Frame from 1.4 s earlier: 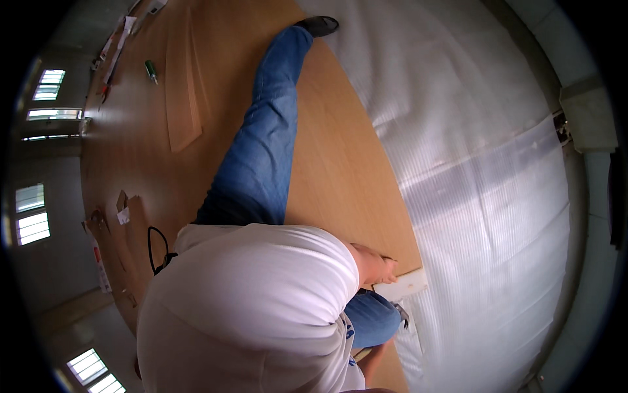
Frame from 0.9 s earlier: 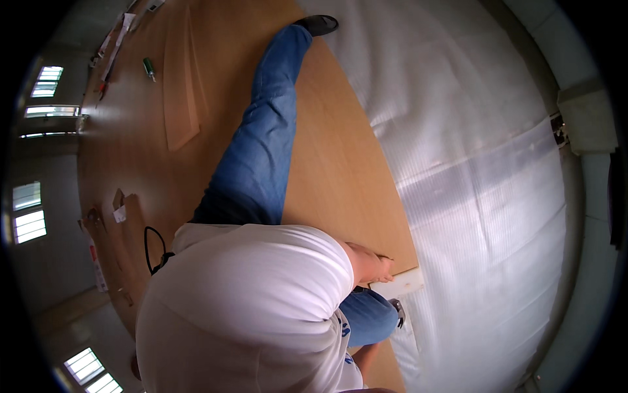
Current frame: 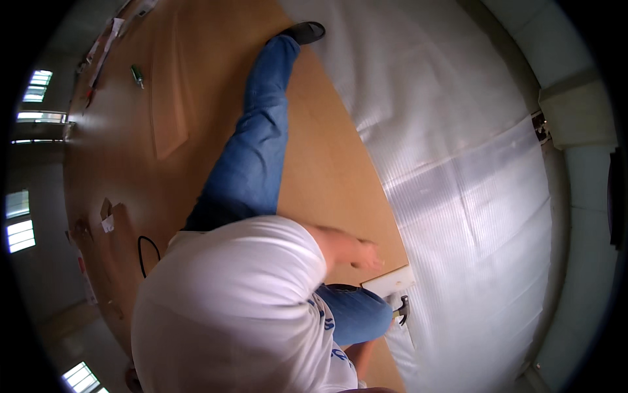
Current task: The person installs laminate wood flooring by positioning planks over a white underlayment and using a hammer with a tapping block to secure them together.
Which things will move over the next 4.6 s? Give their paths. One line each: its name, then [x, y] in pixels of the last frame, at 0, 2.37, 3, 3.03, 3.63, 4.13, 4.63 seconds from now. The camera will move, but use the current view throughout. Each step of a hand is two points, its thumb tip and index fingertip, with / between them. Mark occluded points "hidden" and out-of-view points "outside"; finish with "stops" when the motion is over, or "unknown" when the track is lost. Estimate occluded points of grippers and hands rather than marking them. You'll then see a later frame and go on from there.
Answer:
light wood laminate plank: [167, 93] [167, 93] [183, 66] [184, 67] [195, 65] [208, 46] [264, 37]

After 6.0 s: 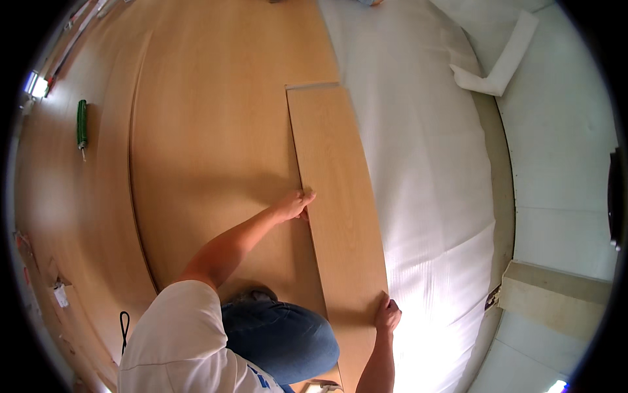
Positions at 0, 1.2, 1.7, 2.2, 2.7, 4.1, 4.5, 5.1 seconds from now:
light wood laminate plank: [343, 216] [340, 241] [339, 266] [340, 281] [336, 243] [348, 277] [348, 274] [348, 283]
left hand: [315, 192]/[312, 205] [373, 187]/[361, 182] [360, 172]/[351, 165] [361, 161]/[350, 154] [359, 179]/[352, 174] [354, 224]/[370, 210] [343, 233]/[376, 221] [333, 216]/[373, 206]
right hand: [386, 296]/[384, 307] [377, 290]/[378, 296] [375, 306]/[375, 311] [377, 302]/[375, 309] [374, 318]/[372, 321] [370, 307]/[379, 310] [371, 329]/[381, 329] [369, 298]/[377, 303]

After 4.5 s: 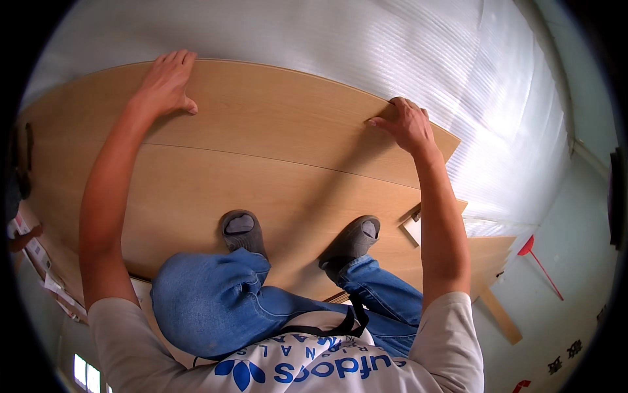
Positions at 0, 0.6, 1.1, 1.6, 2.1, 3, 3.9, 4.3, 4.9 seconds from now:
light wood laminate plank: [260, 110] [272, 114] [271, 116] [236, 97] [186, 93] [166, 83] [163, 85] [161, 88] [181, 96]
left hand: [190, 106]/[193, 55] [175, 109]/[182, 51] [166, 105]/[162, 58] [303, 98]/[286, 69] [246, 51]/[230, 60] [204, 45]/[197, 58] [197, 44]/[186, 60] [197, 44]/[184, 61] [201, 51]/[196, 57]
right hand: [373, 122]/[393, 105] [314, 97]/[342, 87] [314, 99]/[342, 86] [409, 124]/[422, 110] [382, 111]/[399, 94] [356, 103]/[380, 86] [354, 102]/[378, 85] [351, 101]/[376, 84] [342, 103]/[369, 86]

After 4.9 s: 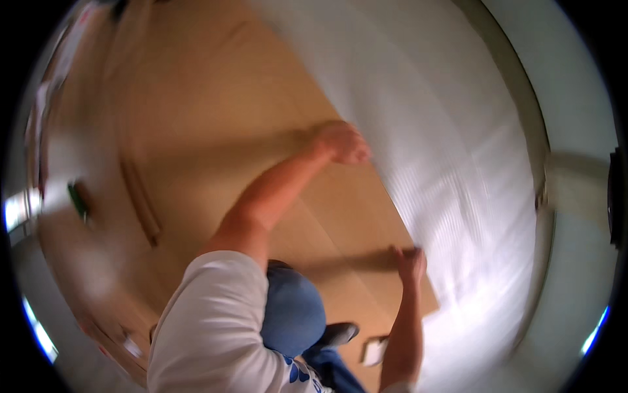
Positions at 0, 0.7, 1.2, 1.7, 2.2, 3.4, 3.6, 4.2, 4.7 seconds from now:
claw hammer with yellow handle: [388, 339] [388, 336] [360, 344] [341, 285] [324, 296] [431, 190] [454, 148] [424, 139] [420, 148]
white tapping block: [374, 352] [374, 342] [370, 342] [343, 262] [354, 172] [374, 160] stops
light wood laminate plank: [319, 162] [351, 224] [299, 156] stops
left hand: [361, 155]/[355, 154] [348, 138]/[343, 133] [341, 209]/[345, 209] [344, 256]/[349, 244] [354, 127]/[355, 124] [375, 131]/[377, 118] stops
right hand: [394, 249]/[413, 249] [383, 342]/[392, 338] [356, 349]/[366, 349] [327, 280]/[332, 270] [313, 294]/[324, 294] [448, 224]/[453, 213] [461, 180]/[470, 168] [445, 167]/[450, 156] [443, 171]/[448, 158]

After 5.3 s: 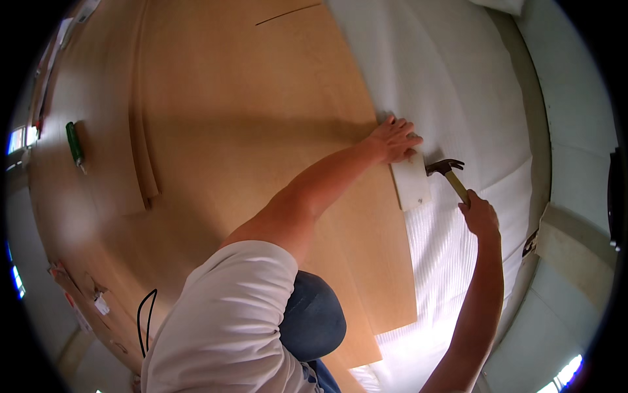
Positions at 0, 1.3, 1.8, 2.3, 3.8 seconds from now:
claw hammer with yellow handle: [454, 181] [461, 237] [464, 248] [447, 314] hidden
white tapping block: [410, 179] [431, 249] [432, 256] [431, 251] hidden
left hand: [411, 153]/[417, 141] [415, 235]/[432, 218] [416, 244]/[433, 227] [368, 207]/[389, 195] [164, 246]/[159, 233]
right hand: [465, 204]/[472, 199] [476, 266]/[481, 261] [468, 272]/[473, 265] [440, 310]/[442, 316] [370, 296]/[372, 292]

